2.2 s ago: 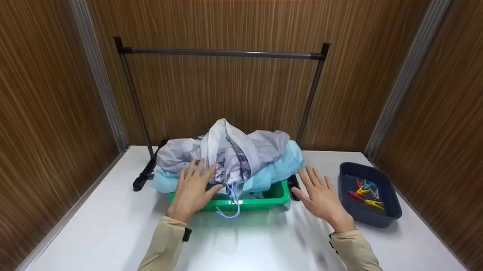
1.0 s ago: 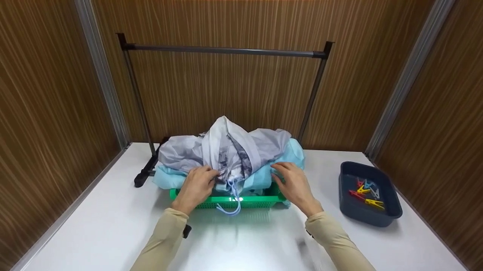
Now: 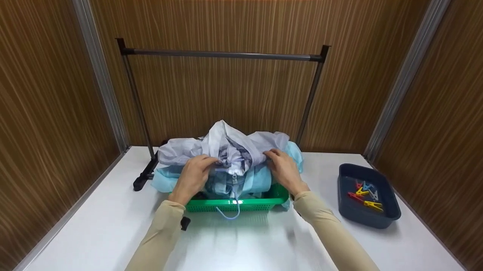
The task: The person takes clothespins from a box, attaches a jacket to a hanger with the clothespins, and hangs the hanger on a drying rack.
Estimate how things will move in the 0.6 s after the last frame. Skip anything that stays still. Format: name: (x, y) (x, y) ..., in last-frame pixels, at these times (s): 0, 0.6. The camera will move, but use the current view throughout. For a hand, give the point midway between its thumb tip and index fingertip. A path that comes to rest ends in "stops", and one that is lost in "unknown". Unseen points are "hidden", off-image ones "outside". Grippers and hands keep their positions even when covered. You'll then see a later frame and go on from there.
lavender jacket on a hanger: (225, 149) (233, 143)
left hand: (220, 162) (217, 132)
right hand: (269, 156) (277, 133)

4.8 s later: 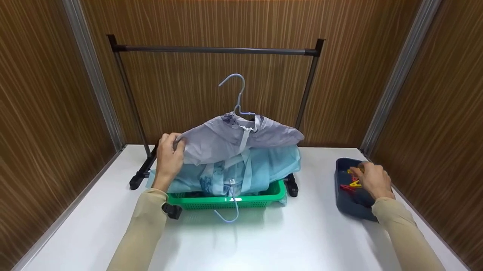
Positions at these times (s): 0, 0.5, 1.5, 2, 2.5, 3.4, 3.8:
yellow clothespin: (352, 172) (316, 153) (293, 131) (287, 126) (279, 121) (233, 120) (217, 120)
right hand: (357, 167) (325, 149) (302, 129) (297, 122) (289, 118) (242, 116) (225, 115)

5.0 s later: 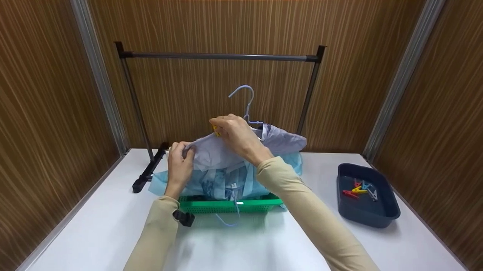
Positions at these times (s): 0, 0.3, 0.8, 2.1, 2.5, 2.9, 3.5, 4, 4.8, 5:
yellow clothespin: (217, 129) (213, 127) (210, 129) (207, 131) stops
right hand: (217, 125) (217, 126) (223, 132) (281, 160) (298, 162) (319, 163) (338, 169) (350, 178) (355, 191) (355, 192)

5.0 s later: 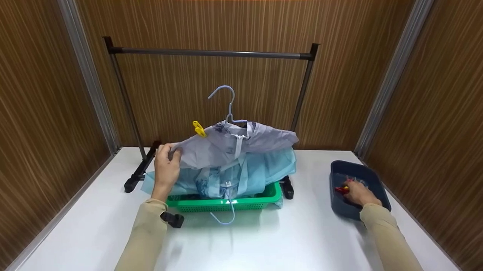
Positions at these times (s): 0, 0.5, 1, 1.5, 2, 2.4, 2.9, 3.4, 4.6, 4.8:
red clothespin: (342, 190) (343, 193) (346, 182) (350, 169) (335, 163) (325, 157) (299, 144) (288, 133) (271, 125) (269, 127)

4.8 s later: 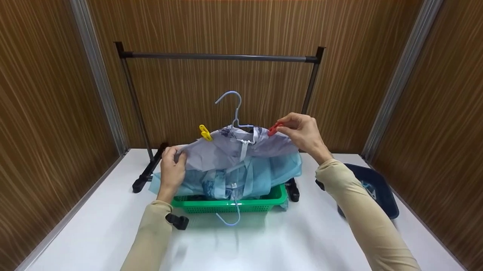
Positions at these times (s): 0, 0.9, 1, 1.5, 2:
right hand: (282, 125) (279, 127) (280, 127) (280, 127) (291, 140)

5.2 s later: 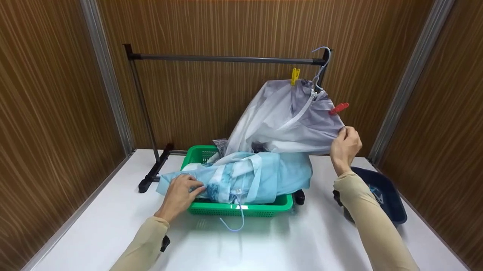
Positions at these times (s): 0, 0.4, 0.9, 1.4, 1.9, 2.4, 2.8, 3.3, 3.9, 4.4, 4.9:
light blue jacket on a hanger: (240, 177) (240, 177) (240, 177) (240, 177) (238, 176) (236, 173) (234, 168) (237, 160) (240, 162) (246, 157) (245, 159)
yellow clothespin: (295, 77) (293, 82) (289, 86) stops
red clothespin: (339, 108) (333, 108) (329, 112) stops
left hand: (209, 186) (208, 186) (208, 185) (208, 185) (207, 182) (208, 167) (208, 151) (205, 135) (208, 134) (203, 138) (202, 141)
right hand: (346, 127) (341, 125) (338, 128) (325, 132) (290, 167) (278, 160) (280, 142) (283, 134) (293, 138) (303, 138) (300, 143)

